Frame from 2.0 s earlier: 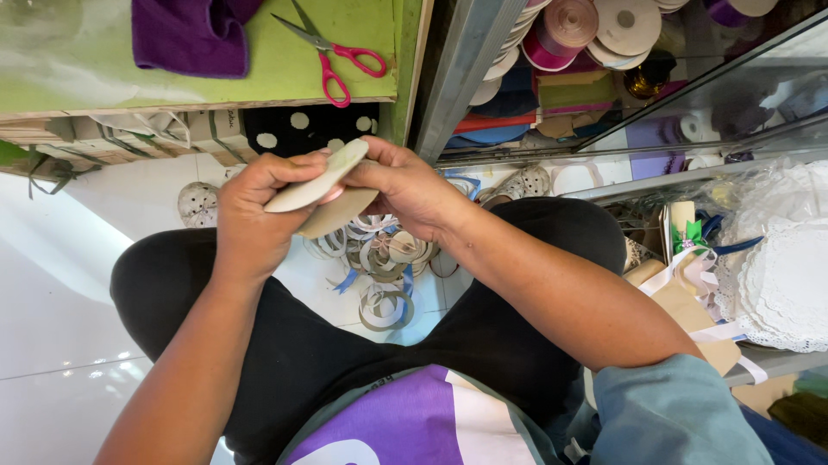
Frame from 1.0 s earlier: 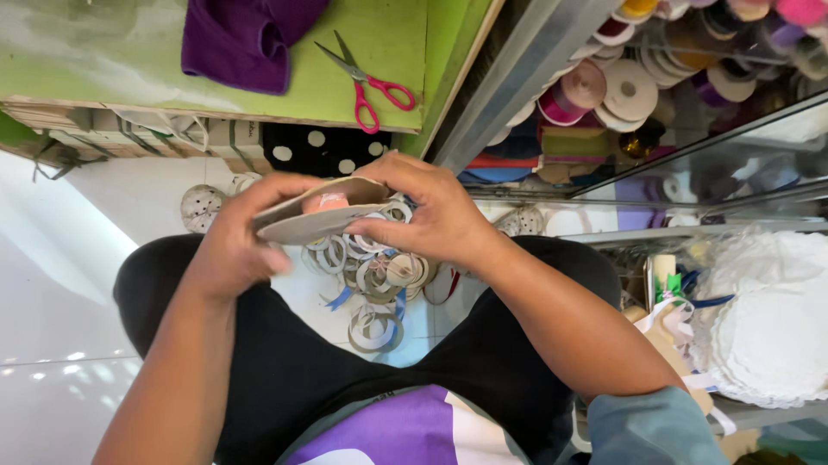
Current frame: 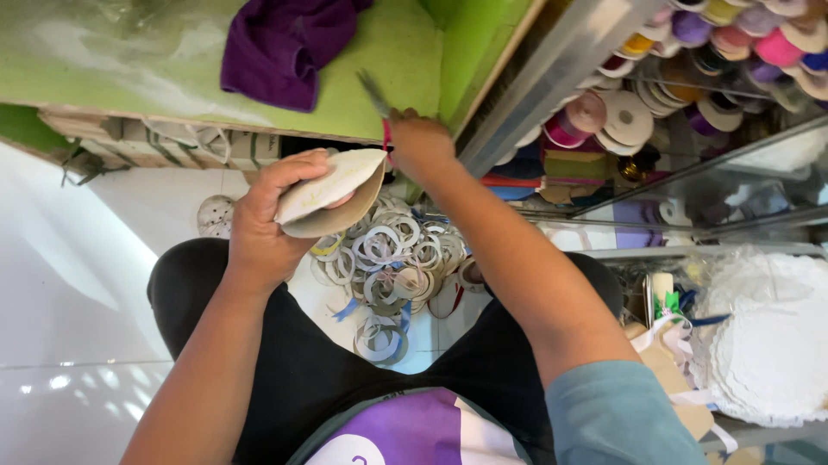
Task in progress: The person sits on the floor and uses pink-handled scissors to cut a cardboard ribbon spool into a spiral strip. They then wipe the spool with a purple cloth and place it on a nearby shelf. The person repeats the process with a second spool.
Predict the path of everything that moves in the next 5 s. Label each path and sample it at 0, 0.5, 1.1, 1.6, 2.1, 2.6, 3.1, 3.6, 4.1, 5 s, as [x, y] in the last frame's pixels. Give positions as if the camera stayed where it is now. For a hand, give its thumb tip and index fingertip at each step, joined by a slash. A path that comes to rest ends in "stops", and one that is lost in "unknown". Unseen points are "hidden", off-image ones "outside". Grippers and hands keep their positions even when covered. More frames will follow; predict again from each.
cardboard spool with peach ribbon: [333, 192] [351, 193] [362, 219] [358, 205] [336, 208] [345, 220] [350, 217] [366, 220] [362, 194] [371, 223]
pink-handled scissors: [386, 118] [480, 141] [448, 207] [443, 207] [432, 209] [429, 219] [427, 217] [427, 218] [440, 204] [437, 218]
left hand: [349, 211]/[322, 173] [345, 213]/[341, 170] [359, 242]/[359, 201] [346, 240]/[332, 189] [320, 241]/[335, 187] [348, 253]/[342, 199] [356, 247]/[351, 200] [365, 247]/[367, 204] [356, 227]/[352, 178] [354, 256]/[357, 200]
right hand: [400, 145]/[398, 120] [453, 213]/[450, 135] [451, 228]/[455, 192] [438, 223]/[447, 189] [447, 214]/[445, 195] [425, 232]/[433, 196] [431, 233]/[438, 196] [442, 228]/[440, 197] [446, 210]/[447, 189] [444, 228]/[446, 209]

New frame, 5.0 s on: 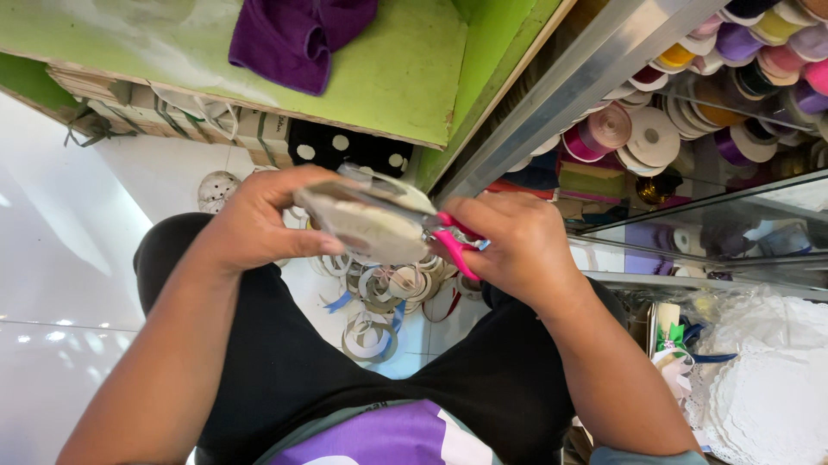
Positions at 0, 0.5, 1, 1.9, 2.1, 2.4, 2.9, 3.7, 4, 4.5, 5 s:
cardboard spool with peach ribbon: [362, 221] [362, 221] [359, 226] [361, 202] [363, 213] [364, 187] [363, 203] [357, 224] [349, 199] [391, 211] [334, 161]
pink-handled scissors: [433, 223] [430, 219] [430, 227] [444, 211] [431, 218] [444, 207] [441, 208] [429, 225] [453, 191] [453, 174] [467, 201]
left hand: [340, 254]/[350, 195] [351, 240]/[361, 194] [352, 247]/[370, 208] [354, 230]/[358, 192] [350, 240]/[361, 201] [355, 229]/[351, 163] [356, 228]/[363, 184] [337, 242]/[366, 222] [340, 212]/[358, 177] [379, 226]/[402, 228] [345, 188]/[314, 145]
right hand: [440, 235]/[444, 215] [424, 246]/[441, 209] [436, 249]/[447, 222] [439, 238]/[454, 208] [435, 242]/[449, 213] [431, 226]/[448, 202] [434, 223]/[453, 199] [438, 228]/[444, 208] [448, 255]/[450, 221] [455, 221]/[413, 193] [484, 233]/[480, 202]

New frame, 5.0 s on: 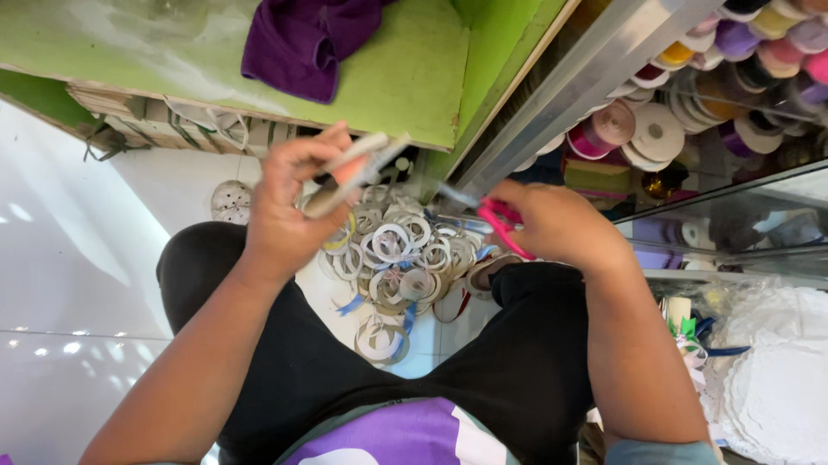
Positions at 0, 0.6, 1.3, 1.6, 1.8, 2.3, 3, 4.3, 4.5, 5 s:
cardboard spool with peach ribbon: [352, 172] [411, 203] [355, 188] [366, 194] [372, 190] [370, 189] [360, 198] [359, 197] [369, 210] [368, 210]
pink-handled scissors: [477, 205] [471, 222] [455, 203] [443, 201] [443, 197] [446, 198] [432, 206] [438, 206] [434, 211] [441, 214]
left hand: [362, 197]/[334, 157] [398, 225]/[396, 186] [333, 196]/[311, 188] [345, 211]/[330, 185] [353, 212]/[348, 175] [349, 210]/[347, 168] [338, 209]/[330, 191] [363, 223]/[363, 183] [369, 233]/[372, 187] [369, 235]/[370, 184]
right hand: [495, 236]/[489, 206] [447, 219]/[454, 193] [452, 218]/[463, 179] [436, 219]/[450, 181] [436, 214]/[450, 177] [450, 207]/[459, 189] [458, 222]/[455, 187] [460, 217]/[458, 190] [459, 222]/[452, 187] [457, 214]/[453, 189]

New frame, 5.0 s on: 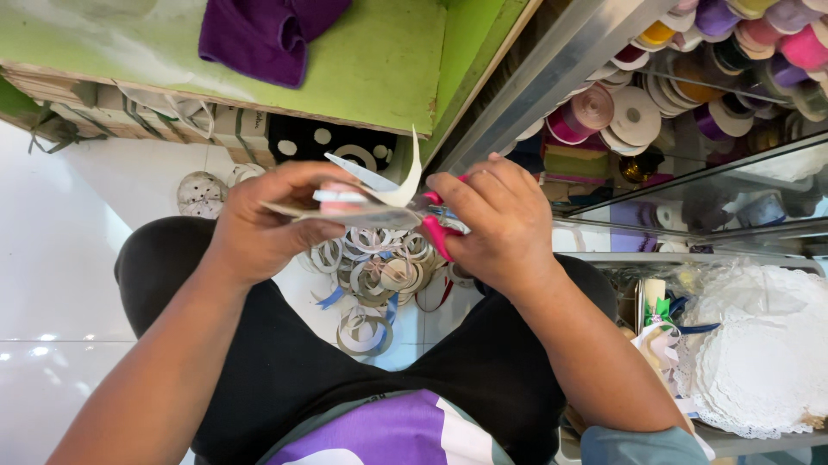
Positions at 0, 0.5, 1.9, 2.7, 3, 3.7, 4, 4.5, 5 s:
cardboard spool with peach ribbon: [342, 205] [337, 209] [372, 203] [397, 215] [354, 170] [299, 146] [328, 174] [335, 210] [337, 234]
pink-handled scissors: [419, 207] [411, 209] [440, 167] [467, 143] [452, 147] [391, 210] [394, 203] [396, 221] [398, 237]
left hand: [343, 233]/[342, 178] [331, 230]/[338, 186] [350, 218]/[380, 206] [392, 251]/[392, 198] [352, 191]/[334, 145] [287, 161]/[281, 126] [300, 179]/[309, 163] [326, 230]/[332, 208] [345, 254]/[347, 239]
right hand: [436, 206]/[431, 181] [433, 216]/[428, 187] [415, 217]/[404, 180] [431, 187]/[431, 165] [419, 200]/[417, 169] [379, 255]/[392, 231] [379, 261]/[390, 217] [387, 278]/[400, 227] [402, 287]/[405, 244]

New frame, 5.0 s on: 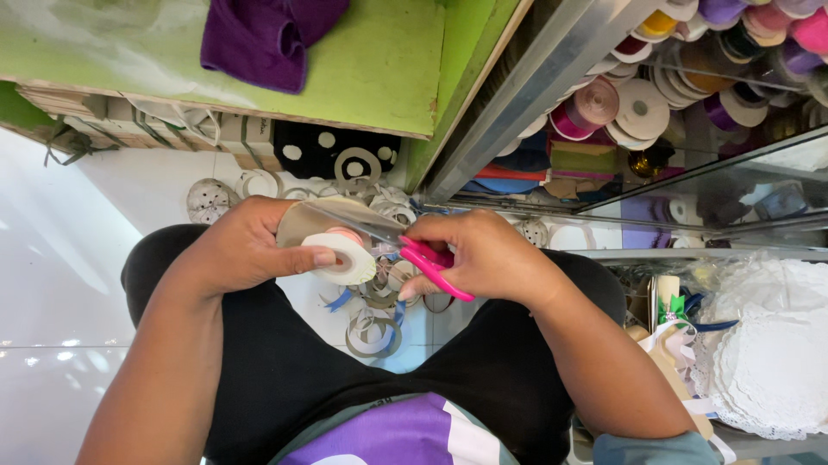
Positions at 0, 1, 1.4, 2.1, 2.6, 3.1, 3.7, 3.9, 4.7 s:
cardboard spool with peach ribbon: [335, 242] [343, 211] [340, 178] [347, 178] [343, 199] [346, 234] [350, 212] [342, 215] [335, 216]
pink-handled scissors: [399, 242] [414, 215] [420, 202] [422, 200] [406, 211] [409, 231] [413, 213] [411, 217] [417, 219]
left hand: [344, 261]/[346, 246] [331, 239]/[334, 184] [326, 187]/[321, 159] [322, 204]/[330, 165] [365, 224]/[360, 205] [365, 263]/[373, 241] [357, 216]/[364, 201] [352, 226]/[356, 209] [349, 239]/[352, 196]
right hand: [403, 293]/[406, 248] [411, 270]/[415, 232] [414, 251]/[418, 201] [415, 258]/[417, 206] [398, 276]/[409, 224] [417, 292]/[417, 243] [409, 276]/[418, 223] [408, 276]/[415, 229] [417, 276]/[425, 240]

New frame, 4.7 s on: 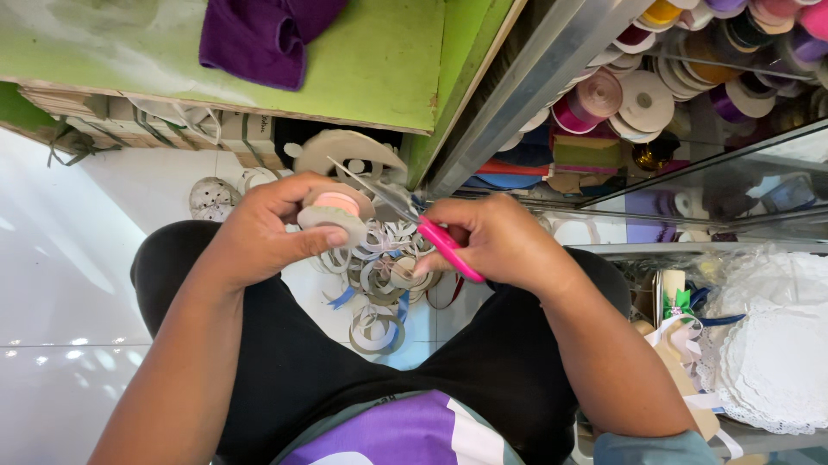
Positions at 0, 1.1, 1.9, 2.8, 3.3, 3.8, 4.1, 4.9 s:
cardboard spool with peach ribbon: [334, 216] [338, 182] [337, 186] [343, 207] [345, 225] [347, 201] [357, 205] [350, 223]
pink-handled scissors: [417, 218] [404, 199] [408, 206] [408, 212] [405, 219] [406, 203] [406, 199] [406, 214]
left hand: [348, 239]/[351, 196] [344, 195]/[348, 170] [343, 200]/[356, 192] [354, 230]/[360, 203] [346, 241]/[353, 216] [346, 229]/[346, 187] [360, 225]/[362, 184] [352, 247]/[353, 205]
right hand: [417, 276]/[425, 239] [388, 262]/[404, 187] [392, 245]/[413, 199] [399, 259]/[413, 208] [402, 264]/[414, 216] [397, 250]/[412, 201] [389, 260]/[407, 190] [403, 256]/[417, 211]

